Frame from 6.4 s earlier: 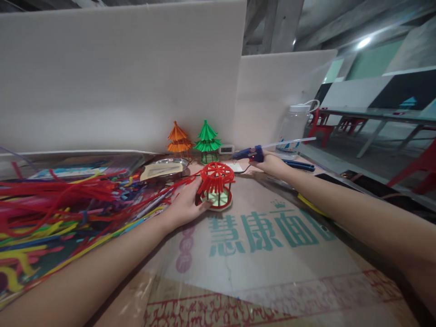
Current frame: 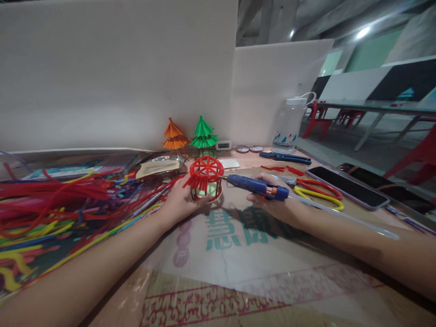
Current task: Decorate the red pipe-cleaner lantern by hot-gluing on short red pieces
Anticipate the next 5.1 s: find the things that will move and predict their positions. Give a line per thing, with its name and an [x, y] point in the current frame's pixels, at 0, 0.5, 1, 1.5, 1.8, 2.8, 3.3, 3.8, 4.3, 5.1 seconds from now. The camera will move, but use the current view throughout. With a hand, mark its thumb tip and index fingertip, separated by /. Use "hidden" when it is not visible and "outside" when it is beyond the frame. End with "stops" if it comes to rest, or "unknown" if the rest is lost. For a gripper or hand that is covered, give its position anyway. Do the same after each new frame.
blue hot glue gun: [260, 187] [256, 188] [260, 188] [260, 188] [260, 188] [256, 188] [244, 152] [240, 151] stops
short red pipe-cleaner piece: hidden hidden hidden hidden hidden hidden [227, 179] [227, 179] [227, 179] [238, 162]
right hand: [242, 195]/[251, 189] [242, 196]/[250, 190] [245, 197]/[248, 186] [243, 197]/[249, 188] [242, 196]/[250, 188] [244, 198]/[249, 189] [240, 161]/[244, 160] [240, 161]/[244, 157] [249, 160]/[252, 156] [241, 163]/[241, 166]

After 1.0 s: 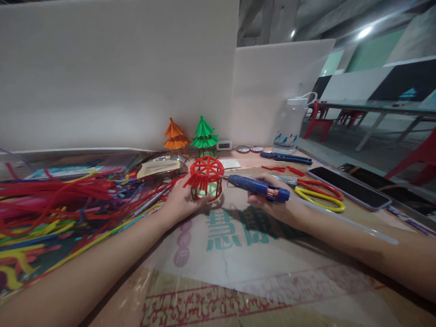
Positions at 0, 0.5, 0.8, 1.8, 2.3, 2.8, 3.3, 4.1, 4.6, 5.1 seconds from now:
blue hot glue gun: [260, 188] [261, 188] [261, 188] [257, 188] [245, 152] stops
short red pipe-cleaner piece: hidden hidden hidden hidden [227, 180] [227, 180] [227, 180] [239, 162] [232, 178] [226, 185]
right hand: [245, 197]/[248, 187] [244, 197]/[250, 188] [243, 196]/[250, 188] [245, 198]/[250, 189] [240, 161]/[245, 161] [241, 161]/[244, 157] [249, 160]/[253, 157] [241, 164]/[242, 166] [230, 185]/[233, 195] [228, 188]/[232, 203]

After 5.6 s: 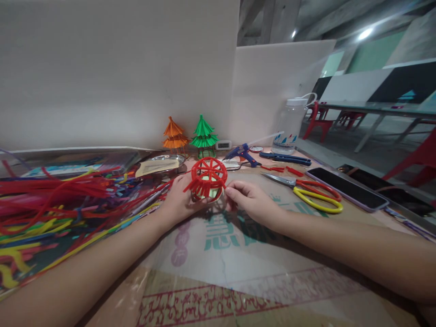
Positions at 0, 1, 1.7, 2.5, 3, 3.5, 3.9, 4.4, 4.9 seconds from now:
red pipe-cleaner lantern: [208, 180] [208, 180] [208, 180] [208, 183] [217, 186] [224, 180] [221, 181] stops
left hand: [207, 198]/[207, 176] [207, 198]/[209, 179] [209, 197]/[211, 180] [210, 197]/[210, 181] [211, 200]/[211, 188] [190, 180]/[190, 182] [193, 189]/[191, 187] [189, 186]/[187, 189] [183, 182]/[189, 179]
right hand: [222, 191]/[229, 202] [223, 184]/[227, 200] [220, 189]/[228, 203] [235, 177]/[247, 186] [229, 186]/[222, 187] [237, 177]/[230, 179] [234, 177]/[226, 179] [234, 180]/[227, 183] [234, 180]/[228, 183]

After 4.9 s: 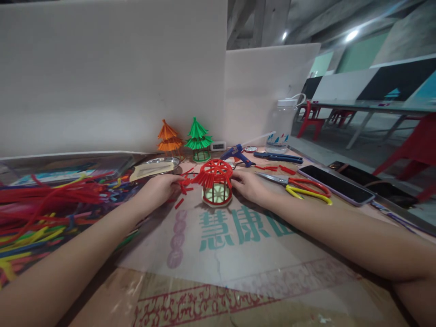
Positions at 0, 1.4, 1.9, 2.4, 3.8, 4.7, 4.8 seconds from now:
left hand: [178, 184]/[184, 181] [187, 190]/[179, 198] [172, 189]/[172, 191] [178, 200]/[175, 200] [191, 191]/[195, 189] [194, 198]/[199, 188] [197, 199]/[201, 189]
right hand: [229, 181]/[223, 183] [227, 181]/[223, 181] [227, 182]/[222, 181] [229, 182]/[223, 181] [244, 169]/[241, 169] [246, 170]/[245, 166] [246, 171]/[245, 166]

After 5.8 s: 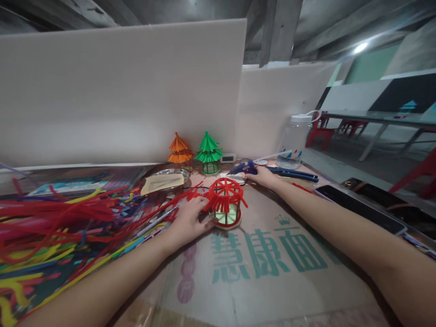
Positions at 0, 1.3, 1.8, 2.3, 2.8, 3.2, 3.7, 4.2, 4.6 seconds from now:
red pipe-cleaner lantern: [225, 203] [217, 193] stops
blue hot glue gun: [245, 168] [274, 219] [271, 221] [270, 221] [270, 221] [267, 221] [270, 222] [264, 232] [270, 228]
left hand: [216, 219]/[216, 207] [206, 210]/[206, 198] stops
right hand: [244, 177]/[247, 174] [254, 227]/[261, 217] [253, 227]/[258, 220] [253, 230]/[257, 219] [253, 230]/[257, 219] [252, 229]/[256, 220] [252, 231]/[256, 220] [252, 240]/[254, 231] [256, 237]/[253, 217]

